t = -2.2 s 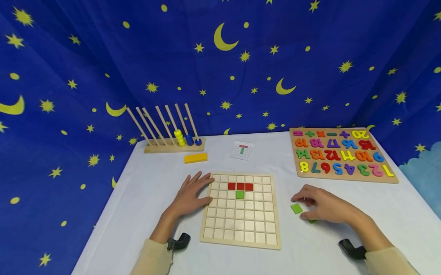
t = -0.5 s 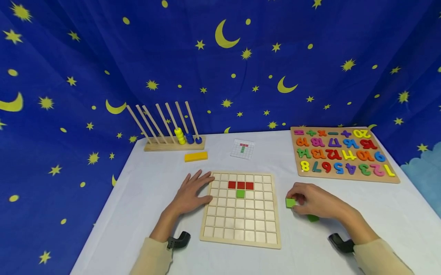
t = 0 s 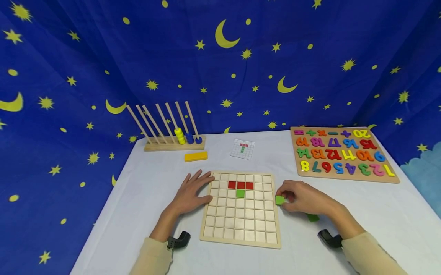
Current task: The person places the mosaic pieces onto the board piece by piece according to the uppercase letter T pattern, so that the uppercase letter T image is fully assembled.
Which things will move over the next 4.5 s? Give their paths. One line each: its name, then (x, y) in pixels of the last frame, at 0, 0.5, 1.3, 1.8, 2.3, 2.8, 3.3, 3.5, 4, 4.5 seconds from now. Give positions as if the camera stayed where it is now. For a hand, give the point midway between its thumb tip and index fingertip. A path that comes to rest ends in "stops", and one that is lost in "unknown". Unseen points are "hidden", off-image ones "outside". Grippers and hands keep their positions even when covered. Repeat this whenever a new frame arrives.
green square tile: (280, 200) (267, 197) (251, 197) (240, 201) stops
right hand: (277, 203) (265, 200) (248, 199) (238, 203) (238, 205) (250, 202) (269, 201) (277, 203) (295, 208) (307, 218)

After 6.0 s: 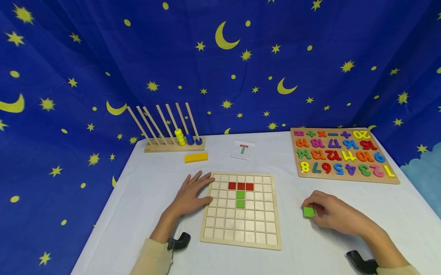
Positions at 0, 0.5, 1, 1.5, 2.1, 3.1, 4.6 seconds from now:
green square tile: (309, 212) (300, 208) (287, 207) (275, 206) (262, 205) (244, 211) (240, 213)
right hand: (305, 214) (297, 210) (285, 209) (272, 209) (259, 207) (241, 213) (245, 213)

